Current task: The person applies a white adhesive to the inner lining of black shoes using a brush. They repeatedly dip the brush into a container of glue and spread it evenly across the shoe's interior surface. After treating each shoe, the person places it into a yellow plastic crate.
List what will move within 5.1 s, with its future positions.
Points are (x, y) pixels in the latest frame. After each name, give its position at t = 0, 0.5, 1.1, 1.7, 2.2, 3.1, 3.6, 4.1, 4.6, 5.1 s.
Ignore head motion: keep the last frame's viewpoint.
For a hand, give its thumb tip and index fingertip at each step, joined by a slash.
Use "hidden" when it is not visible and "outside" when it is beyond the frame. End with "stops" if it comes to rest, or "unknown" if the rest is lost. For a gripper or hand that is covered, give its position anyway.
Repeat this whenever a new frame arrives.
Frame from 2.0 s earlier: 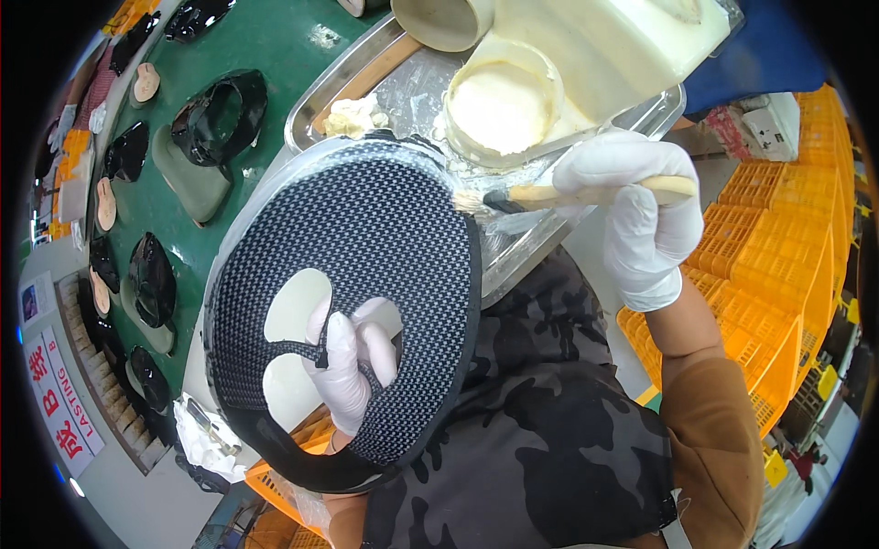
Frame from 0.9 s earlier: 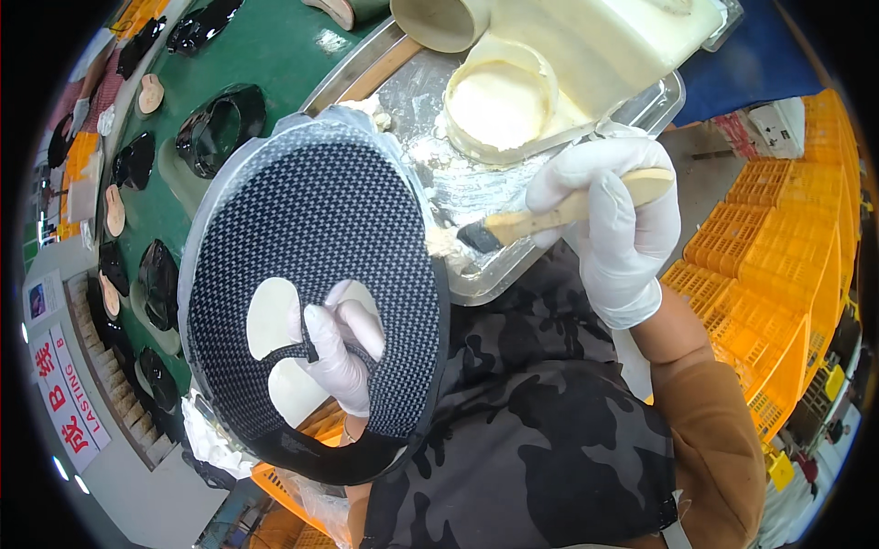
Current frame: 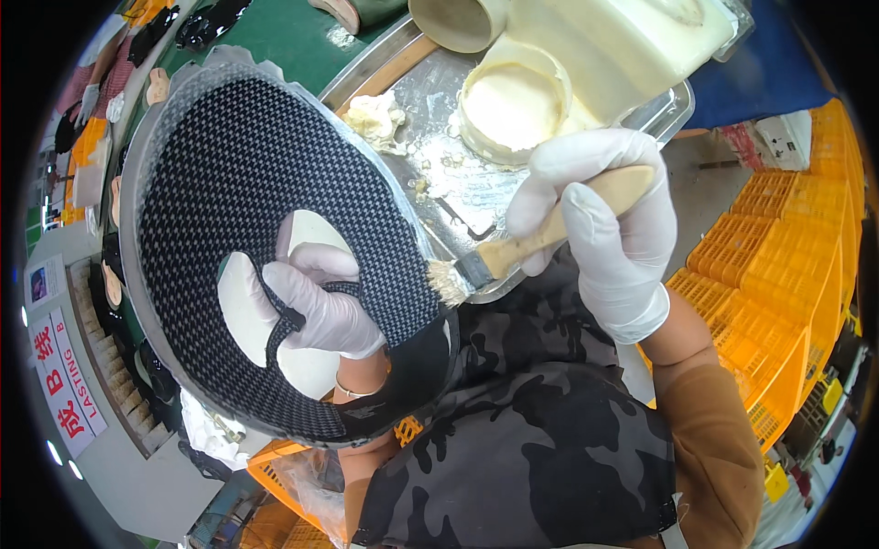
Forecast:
wooden glue brush: (538, 236) (529, 233) (432, 152) (488, 172) (481, 188) (532, 235) (560, 102) (554, 133) stops
black shoe upper with patterned lining: (282, 240) (268, 224) (207, 175) (238, 315) (264, 344) (265, 354) (267, 241) (330, 199) (335, 216) outside
left hand: (265, 266)/(248, 241) (249, 250)/(233, 237) (150, 242)/(188, 148) (288, 388)/(258, 222) (331, 392)/(256, 264) (335, 383)/(257, 335) (252, 308)/(267, 211) (278, 256)/(360, 189) (335, 262)/(377, 212) (306, 165)/(285, 147)
right hand: (577, 193)/(558, 152) (575, 199)/(556, 165) (453, 236)/(402, 222) (411, 238)/(422, 158) (446, 228)/(475, 174) (546, 213)/(534, 197) (605, 136)/(618, 97) (675, 154)/(685, 123) (472, 258)/(432, 286) unknown

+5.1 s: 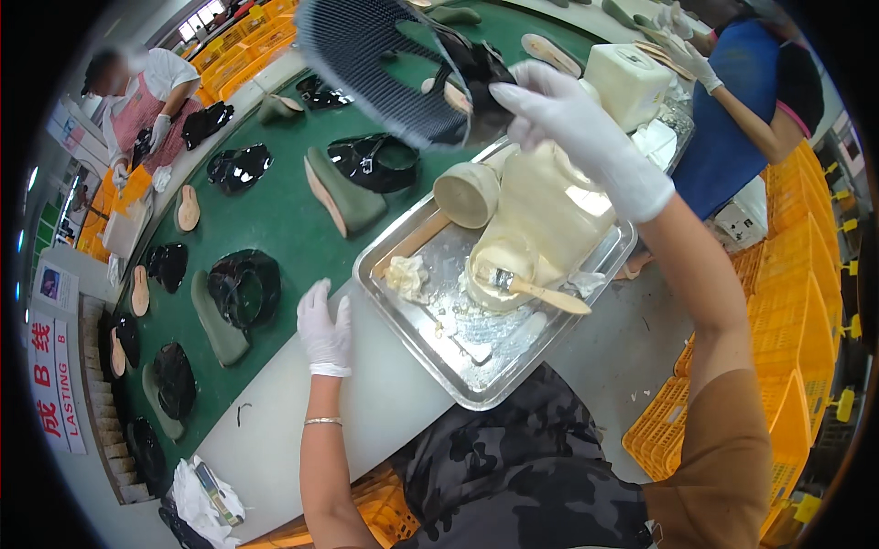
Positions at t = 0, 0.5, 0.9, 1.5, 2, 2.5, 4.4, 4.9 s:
black shoe upper with patterned lining: (405, 71) (507, 57) (481, 86) stops
left hand: (344, 302)/(328, 284) (352, 309)/(338, 293) (356, 302)/(341, 288) (432, 434)/(408, 407) outside (370, 533)/(363, 529) outside outside
right hand: (491, 88)/(497, 92) (525, 51)/(530, 50) (518, 59)/(515, 58) (485, 114)/(486, 122) (478, 105)/(481, 115) (488, 96)/(492, 103) (493, 82)/(490, 82) (491, 89)/(490, 97)

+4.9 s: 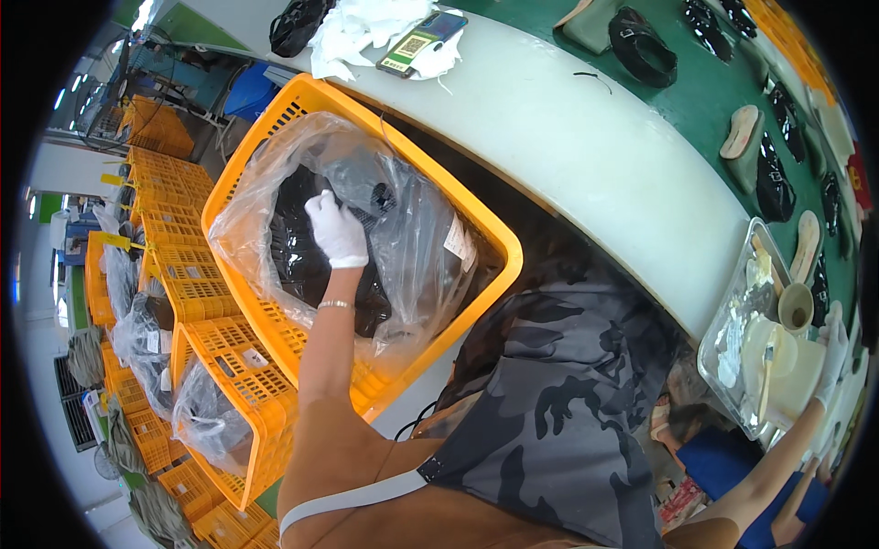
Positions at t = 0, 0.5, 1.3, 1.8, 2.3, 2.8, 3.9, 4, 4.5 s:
black shoe upper with patterned lining: hidden hidden hidden hidden hidden hidden (526, 90) (537, 93) (552, 71)
stack of black shoe uppers: (313, 220) (306, 213) (519, 56) (512, 91) (544, 107) stops
small black strip: (593, 78) (593, 78) (593, 78) (593, 78) (593, 78) (609, 102) hidden hidden hidden
left hand: (343, 204)/(331, 191) (326, 203)/(313, 199) (457, 61)/(423, 13) (458, 128)/(473, 90) (545, 62)/(565, 50) (594, 89)/(597, 85) (494, 97)/(506, 72) (492, 94)/(505, 72) (537, 52)/outside
right hand: (835, 316)/(830, 313) (831, 315)/(826, 315) (827, 313)/(821, 312) (822, 322)/(817, 318) (815, 318)/(809, 320) (815, 319)/(810, 315) (816, 321)/(811, 316) (816, 319)/(811, 316) (827, 420)/(833, 404)

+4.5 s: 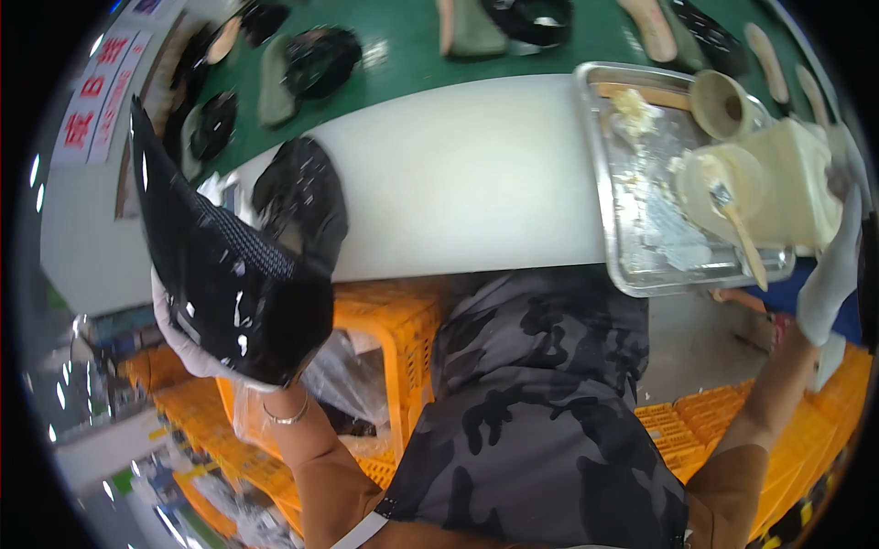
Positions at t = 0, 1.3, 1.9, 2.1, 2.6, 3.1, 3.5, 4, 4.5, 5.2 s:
wooden glue brush: (735, 222) (753, 221) (792, 225) (791, 234) (775, 245) (773, 236) (763, 236) (779, 187) (779, 228) (756, 249)
black shoe upper with patterned lining: (233, 268) (544, 333) (604, 266) (592, 288) (609, 268) (598, 266) (592, 232) (606, 234) (605, 192) (629, 162)
left hand: (213, 279)/(172, 268) (535, 325)/(555, 318) (603, 256)/(620, 264) (604, 267)/(608, 289) (609, 264)/(629, 260) (591, 263)/(613, 249) (574, 244)/(598, 206) (581, 250)/(608, 213) (586, 224)/(595, 166) (624, 195)/(627, 193)

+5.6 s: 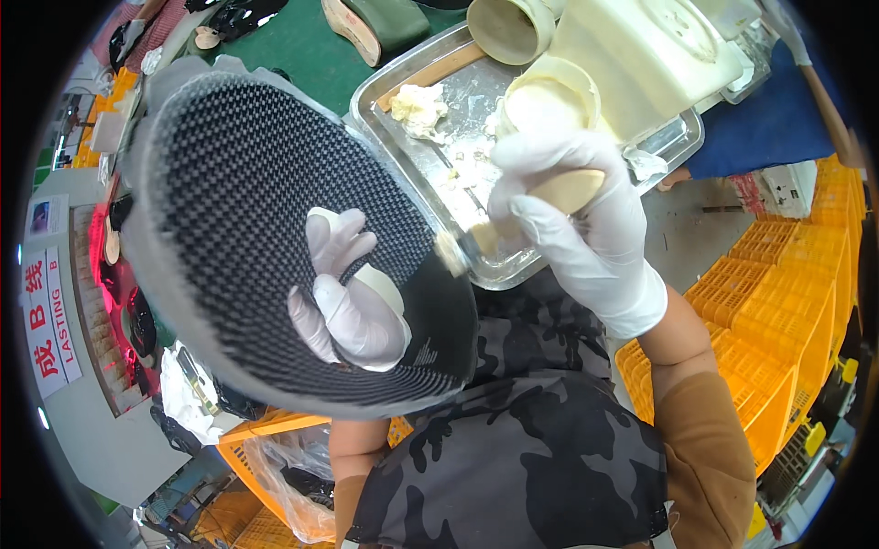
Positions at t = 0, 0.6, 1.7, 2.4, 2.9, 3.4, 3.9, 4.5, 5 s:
wooden glue brush: (519, 222) (513, 307) (496, 229) (491, 138) (627, 6) (637, 15) (641, 24) (658, 30) (630, 30)
black shoe upper with patterned lining: (295, 244) (268, 339) (268, 367) (282, 289) (305, 205) outside outside outside outside
left hand: (310, 287)/(285, 240) (314, 329)/(265, 315) (313, 362)/(270, 303) (301, 327)/(279, 259) (282, 229)/(257, 200) outside outside outside (267, 176)/(257, 145)
right hand: (517, 215)/(518, 164) (527, 282)/(524, 241) (499, 239)/(507, 203) (504, 131)/(512, 93) outside outside (641, 37)/(629, 16) (652, 35)/(645, 22) (642, 8)/outside

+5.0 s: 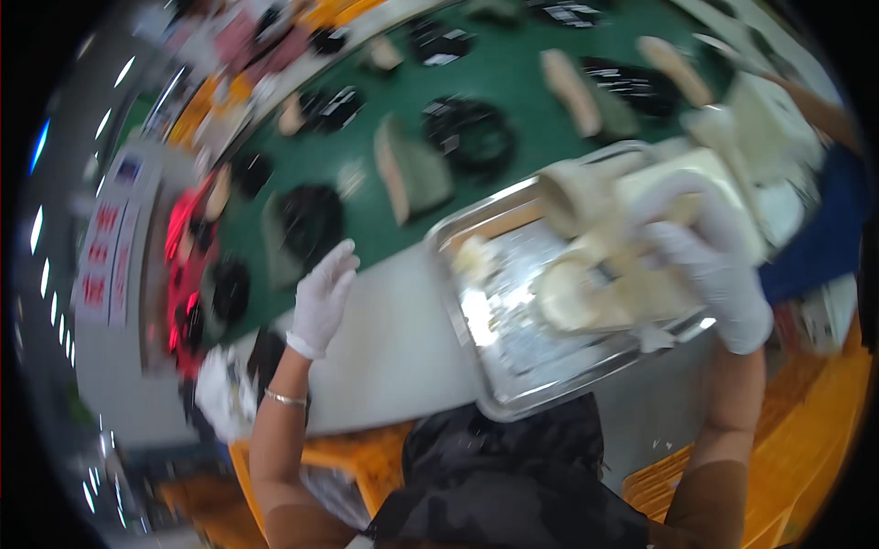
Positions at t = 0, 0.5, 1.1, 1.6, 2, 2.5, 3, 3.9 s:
wooden glue brush: (639, 247) (674, 219) (673, 222) (587, 322) (609, 326) (532, 351) (583, 333) (644, 330)
black shoe upper with patterned lining: hidden (277, 379) (232, 406) (407, 370) (465, 401) (493, 424) (483, 410) (456, 374)
left hand: (347, 273)/(345, 244) (269, 404)/(257, 390) (235, 412)/(218, 401) (382, 387)/(387, 356) (447, 398)/(476, 374) (495, 411)/(518, 404) (477, 410)/(500, 387) (436, 381)/(442, 349)
right hand: (656, 223)/(653, 209) (705, 181)/(690, 168) (707, 192)/(694, 174) (586, 330)/(581, 317) (630, 336)/(629, 303) (496, 351)/(495, 320) (558, 349)/(565, 323) (697, 326)/(674, 301)

